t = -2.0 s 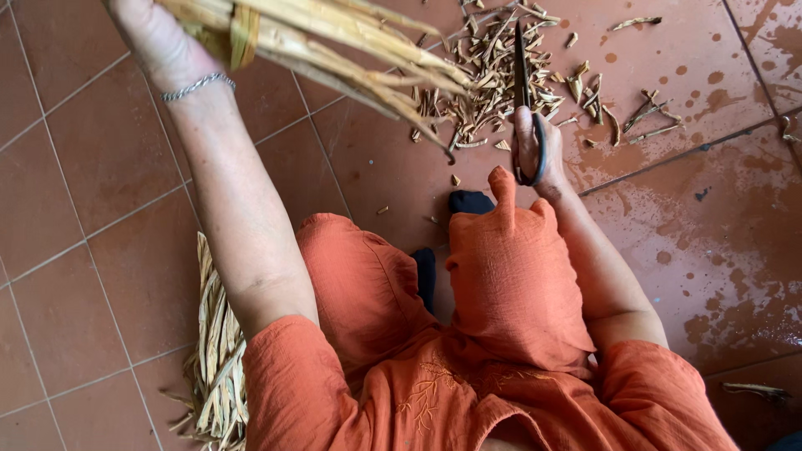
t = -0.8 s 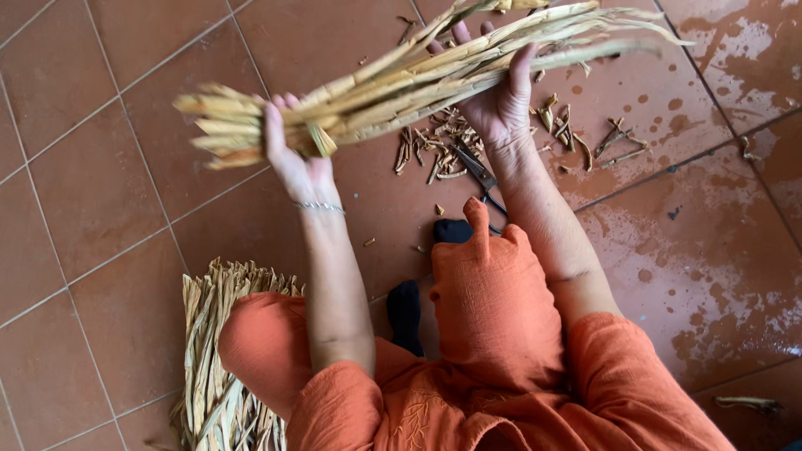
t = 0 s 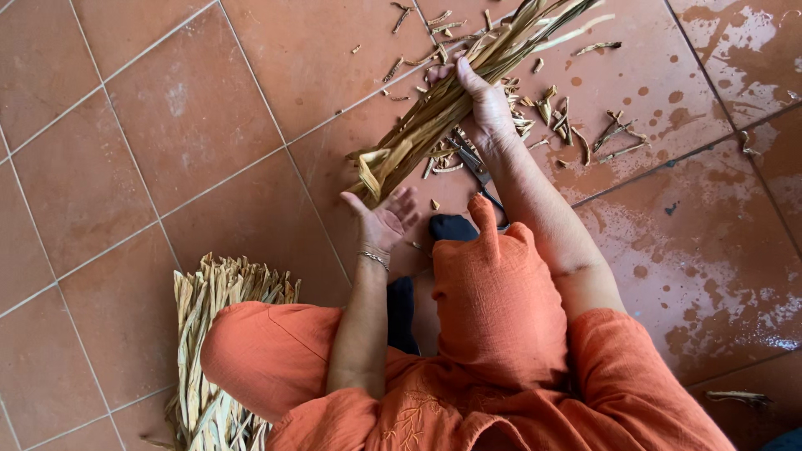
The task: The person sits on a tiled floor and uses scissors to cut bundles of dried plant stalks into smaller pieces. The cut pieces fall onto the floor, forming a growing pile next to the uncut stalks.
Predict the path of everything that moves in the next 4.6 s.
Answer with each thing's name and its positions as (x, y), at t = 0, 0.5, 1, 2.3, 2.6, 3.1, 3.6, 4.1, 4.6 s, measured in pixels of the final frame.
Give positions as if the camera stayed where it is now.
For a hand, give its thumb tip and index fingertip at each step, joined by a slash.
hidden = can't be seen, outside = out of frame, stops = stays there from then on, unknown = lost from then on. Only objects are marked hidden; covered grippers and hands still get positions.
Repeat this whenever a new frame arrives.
large black-handled scissors: (476, 169) (476, 169) (476, 169) (504, 174) (516, 118) (529, 89) (498, 119) (492, 114) (518, 95)
small tied bundle of dried stalks: (451, 100) (441, 101) (400, 124) (372, 88) (376, 90) (385, 88) (390, 99) stops
left hand: (342, 197)/(402, 191) (420, 125)/(363, 68) (434, 77)/(425, 77) (392, 61)/(391, 68) (400, 61)/(396, 70) (417, 80)/(410, 70) (424, 79)/(422, 75) (407, 56)/(408, 78) (413, 71)/(398, 102)
right hand: (464, 61)/(454, 61) (459, 54)/(440, 57) (455, 94)/(445, 62) (504, 178)/(512, 167) (552, 141)/(504, 140) (534, 107)/(518, 93) (493, 141)/(504, 101) (489, 143)/(493, 117) (536, 109)/(503, 102)

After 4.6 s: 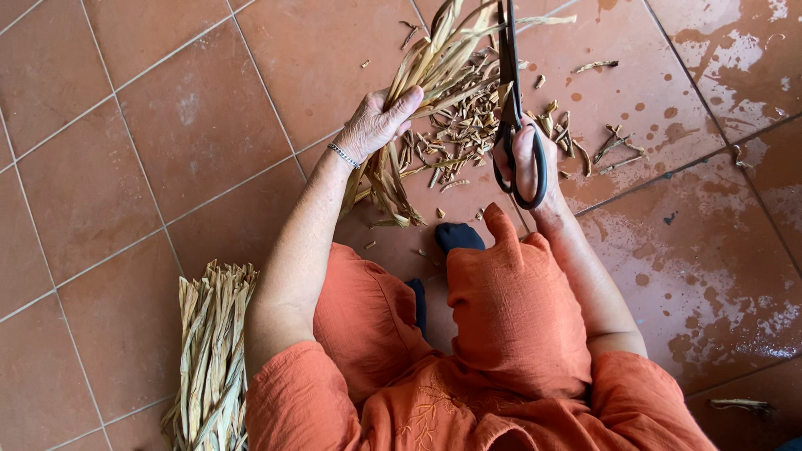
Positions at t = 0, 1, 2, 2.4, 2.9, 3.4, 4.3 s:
large black-handled scissors: (513, 110) (515, 127) (543, 125) (519, 115) (556, 121) (495, 146) (500, 134)
small tied bundle of dried stalks: (399, 113) (398, 112) (397, 118) (400, 133) (366, 112) stops
left hand: (417, 91)/(402, 120) (418, 90)/(411, 112) (417, 139)/(406, 117) (407, 166)/(408, 119) (382, 115)/(367, 132) (380, 116)/(366, 135) (378, 80)/(394, 107)
right hand: (529, 123)/(498, 120) (502, 158)/(529, 116) (577, 145)/(528, 134) (561, 120)/(496, 123) (575, 134)/(534, 123) (525, 163)/(482, 172) (502, 156)/(496, 137)

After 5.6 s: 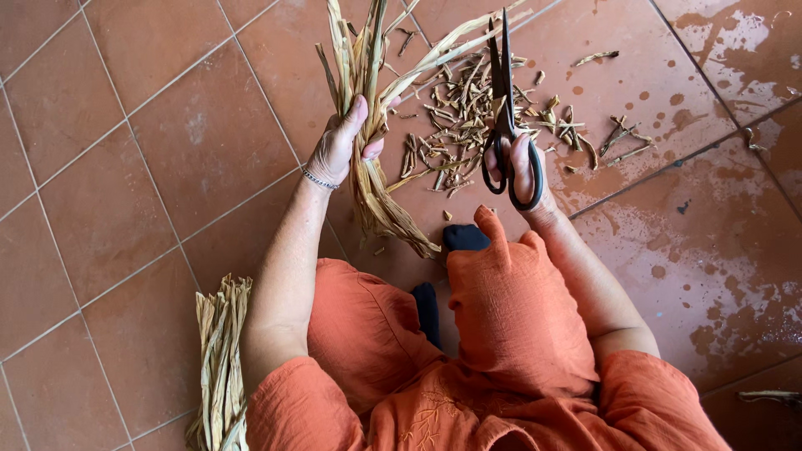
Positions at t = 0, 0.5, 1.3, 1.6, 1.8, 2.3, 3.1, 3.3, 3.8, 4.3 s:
large black-handled scissors: (506, 123) (507, 116) (522, 111) (479, 142) (452, 136) (461, 149) (483, 125) (477, 150) (446, 166) (446, 170)
small tied bundle of dried stalks: (363, 125) (367, 129) (359, 130) (354, 134) (360, 136) (371, 140) stops
left hand: (358, 94)/(398, 103) (364, 100)/(403, 109) (345, 100)/(395, 115) (334, 95)/(388, 114) (344, 98)/(396, 119) (363, 108)/(407, 137) (379, 125)/(411, 141) (381, 121)/(388, 135) (384, 117)/(402, 143) (383, 109)/(394, 122)
right hand: (524, 133)/(490, 147) (512, 128)/(496, 133) (533, 115)/(498, 121) (474, 162)/(493, 123) (448, 165)/(474, 114) (462, 157)/(479, 139) (494, 146)/(490, 128) (487, 169)/(494, 146) (474, 188)/(470, 160) (474, 192)/(469, 166)

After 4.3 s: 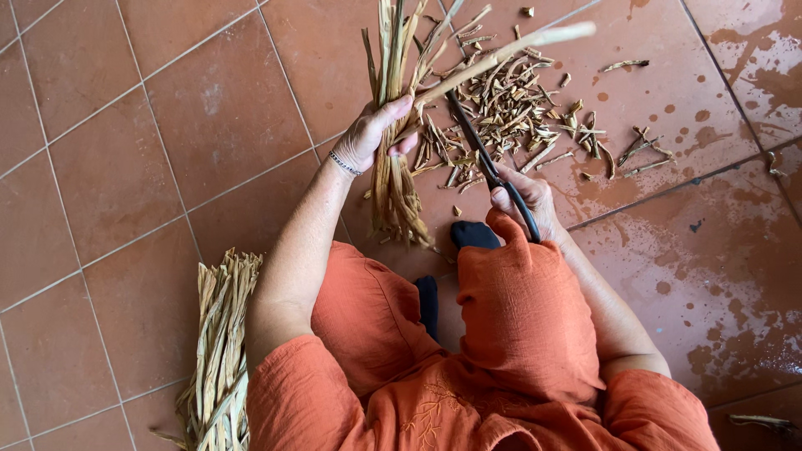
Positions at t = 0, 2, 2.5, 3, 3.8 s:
large black-handled scissors: (486, 163) (408, 190) (418, 185) (372, 222) (372, 222)
small tied bundle of dried stalks: (395, 125) hidden hidden (283, 231) (289, 322)
right hand: (490, 190)/(488, 163) (448, 184)/(459, 169) (464, 171)/(473, 155) (321, 224)/(307, 193) (358, 271)/(349, 248)

